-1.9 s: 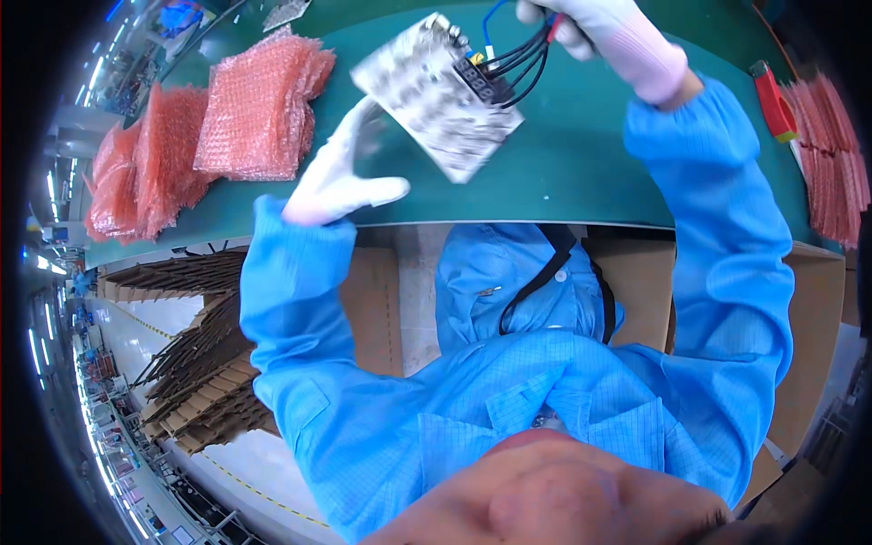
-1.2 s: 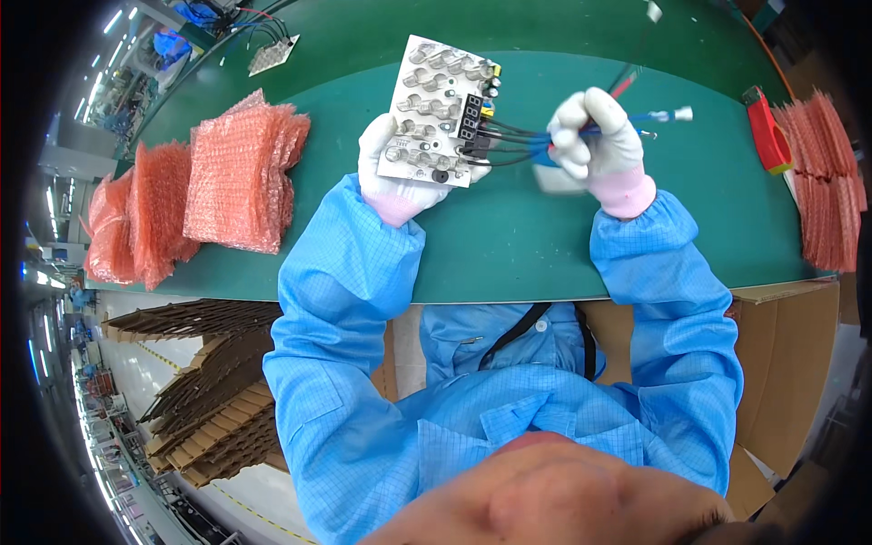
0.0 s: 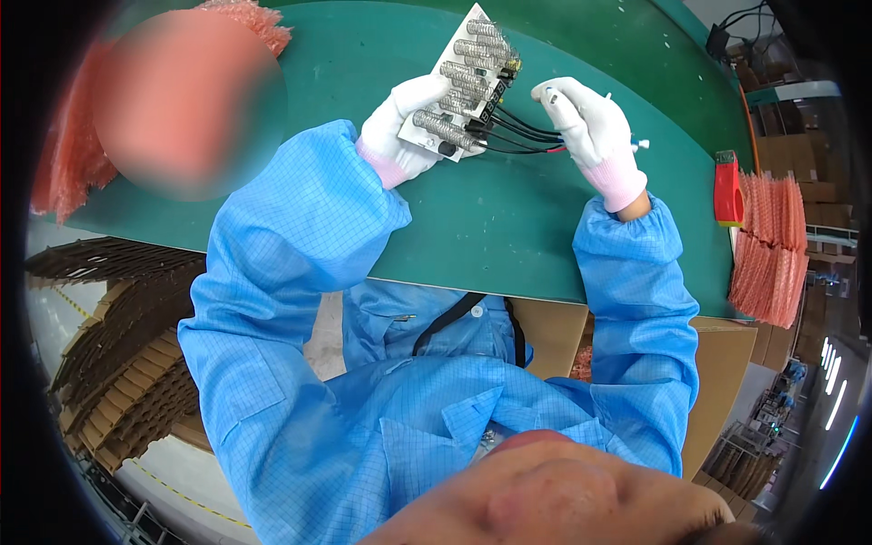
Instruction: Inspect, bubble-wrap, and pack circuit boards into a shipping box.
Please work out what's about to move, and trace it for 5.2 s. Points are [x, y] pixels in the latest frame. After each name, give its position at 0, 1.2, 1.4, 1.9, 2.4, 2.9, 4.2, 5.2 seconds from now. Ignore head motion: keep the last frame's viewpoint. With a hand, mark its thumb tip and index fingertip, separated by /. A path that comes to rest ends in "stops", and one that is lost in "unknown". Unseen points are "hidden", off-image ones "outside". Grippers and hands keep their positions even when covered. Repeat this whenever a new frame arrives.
white and green circuit board with springs and wires: [461, 86] [454, 93] [469, 97] [526, 199] [518, 192] [516, 200] [562, 166] [610, 150]
left hand: [436, 81]/[479, 74] [424, 69]/[477, 70] [439, 86]/[486, 83] [480, 222]/[554, 161] [455, 220]/[528, 133] [459, 243]/[479, 101] [527, 245]/[531, 99] [445, 142]/[403, 1]
right hand: [554, 94]/[540, 90] [524, 152]/[501, 99] [540, 153]/[525, 115] [579, 208]/[550, 174] [581, 198]/[577, 221] [588, 196]/[581, 222] [605, 216]/[620, 148] [634, 170]/[620, 129]

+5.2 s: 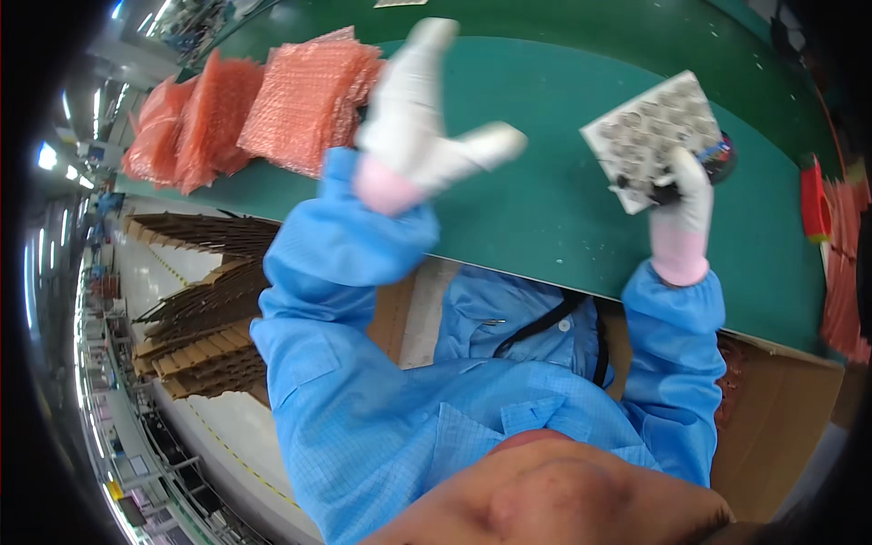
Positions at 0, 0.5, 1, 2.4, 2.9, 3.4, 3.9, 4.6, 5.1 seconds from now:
white and green circuit board with springs and wires: [657, 139] [648, 148] [624, 189] [649, 206] [663, 246] [645, 239] [630, 236] [669, 374] hidden
pink bubble-wrap bag: hidden [298, 113] [526, 176] [635, 211] [660, 254] [639, 244] [625, 238] [668, 373] hidden
left hand: [501, 141]/[446, 37] [293, 118]/[285, 109] [540, 189]/[540, 183] [571, 348]/[615, 292] [622, 306]/[687, 106] [617, 242]/[632, 198] [638, 272]/[648, 203] [538, 137]/[546, 114] [538, 130]/[544, 111]
right hand: [679, 153]/[665, 119] [683, 165]/[672, 121] [603, 226]/[634, 187] [626, 242]/[652, 173] [640, 263]/[667, 204] [698, 274]/[708, 227] [608, 283]/[667, 222] [674, 374]/[682, 378] [669, 369]/[678, 373]

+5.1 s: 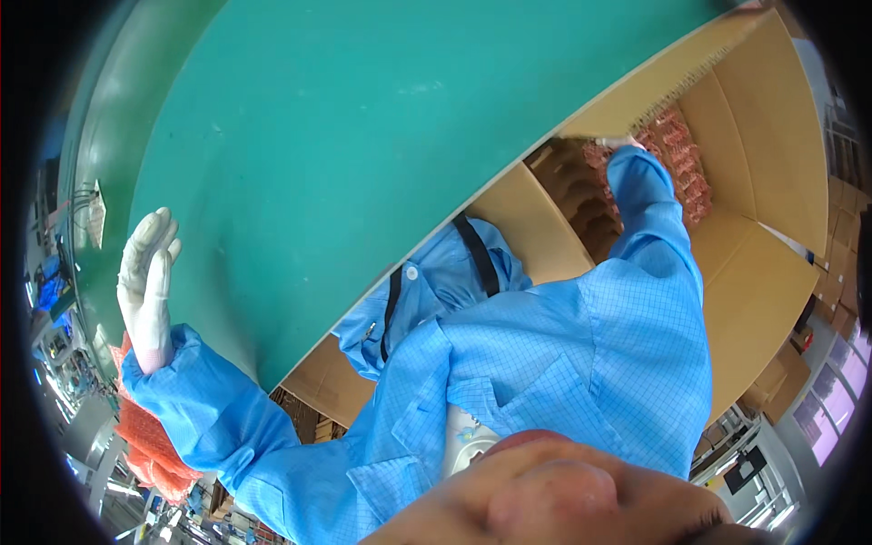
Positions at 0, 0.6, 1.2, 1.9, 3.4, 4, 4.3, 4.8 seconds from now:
white and green circuit board with springs and wires: [94, 218] [94, 218] [106, 163] [92, 183] [186, 209] [168, 206] [136, 261] [146, 262]
left hand: [156, 247]/[154, 212] [111, 233]/[106, 235] [83, 149]/[83, 165] unknown
right hand: [603, 139]/[615, 132] [407, 78]/[421, 71] [518, 114]/[531, 108] [597, 142]/[597, 139] [168, 181]/[189, 174] [138, 187]/[150, 178] [145, 254]/[145, 229] [184, 230]/[210, 228]

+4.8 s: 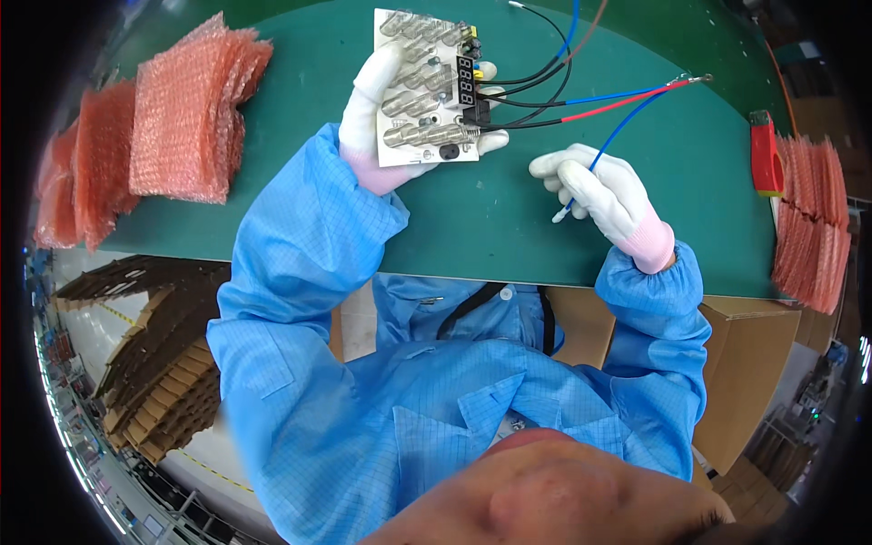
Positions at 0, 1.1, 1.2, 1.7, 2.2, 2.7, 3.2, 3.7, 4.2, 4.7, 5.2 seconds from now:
white and green circuit board with springs and wires: [428, 87] [451, 106] [453, 111] [528, 181] [535, 224] [523, 234] [516, 230] [523, 241] [554, 179] [570, 131] [596, 109]
left hand: [388, 41]/[467, 44] [426, 75]/[488, 62] [423, 81]/[491, 64] [511, 232]/[557, 132] [493, 244]/[567, 183] [370, 112]/[474, 136] [433, 137]/[507, 164] [445, 197]/[536, 207] [503, 261]/[512, 106] [535, 205]/[541, 83] [550, 169]/[551, 57]
right hand: [568, 173]/[543, 175] [581, 200]/[573, 145] [585, 168]/[572, 114] [573, 221]/[553, 197] [594, 215]/[581, 220] [626, 221]/[603, 242] [613, 213]/[604, 244] [620, 210]/[587, 195] [624, 188]/[622, 124] [657, 112]/[631, 89] [601, 127]/[583, 87]

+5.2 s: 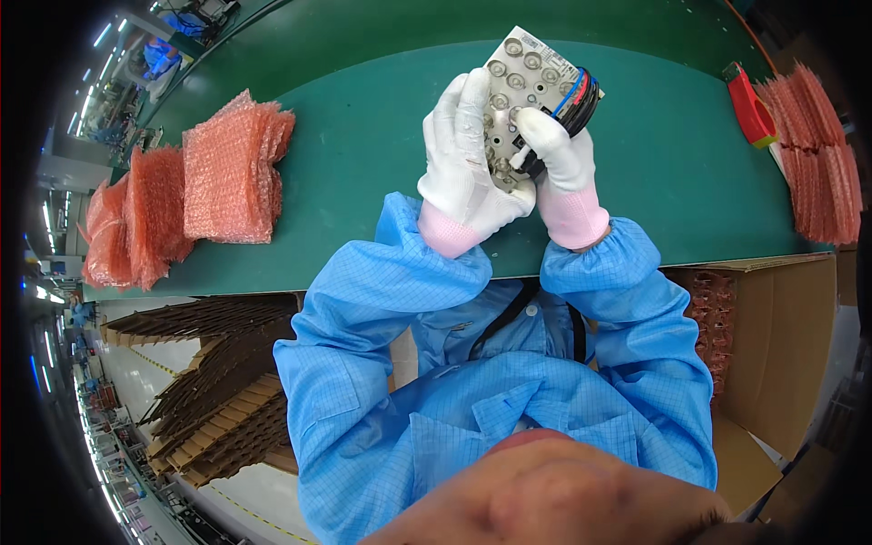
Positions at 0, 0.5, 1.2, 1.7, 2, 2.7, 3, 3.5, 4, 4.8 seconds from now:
white and green circuit board with springs and wires: [531, 104] [539, 129] [509, 169] [512, 175] [514, 172] [504, 127] [481, 71] [495, 63] [484, 73] [485, 72]
left hand: [520, 167]/[477, 75] [493, 214]/[481, 96] [485, 234]/[459, 93] [497, 241]/[476, 103] [499, 237]/[479, 105] [500, 182]/[496, 81] [488, 148]/[488, 65] [420, 96]/[409, 66] [408, 100]/[406, 75] [383, 80]/[423, 76]
right hand: [532, 113]/[520, 91] [556, 113]/[542, 95] [523, 162]/[512, 139] [531, 160]/[521, 138] [533, 163]/[523, 137] [527, 105]/[510, 89] [505, 37]/[487, 38] [513, 35]/[492, 37] [501, 47]/[486, 48] [502, 48]/[487, 48]

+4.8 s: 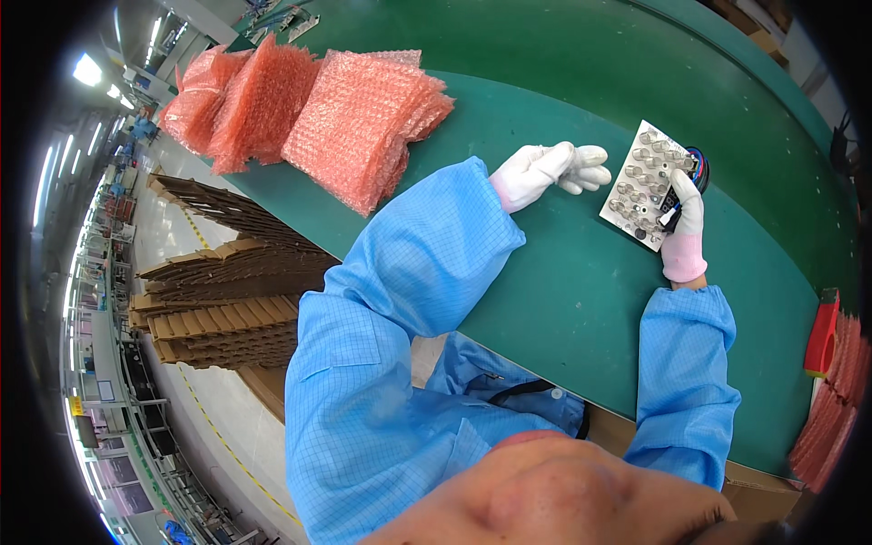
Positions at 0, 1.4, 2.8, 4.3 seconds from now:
white and green circuit board with springs and wires: [650, 185] [649, 186] [648, 185] [680, 250]
left hand: [567, 143]/[599, 155] [573, 160]/[582, 186] [584, 174]/[591, 158] [615, 266]/[651, 196]
right hand: [679, 176]/[664, 161] [678, 176]/[664, 165] [677, 174]/[660, 163] [706, 206]/[641, 196]

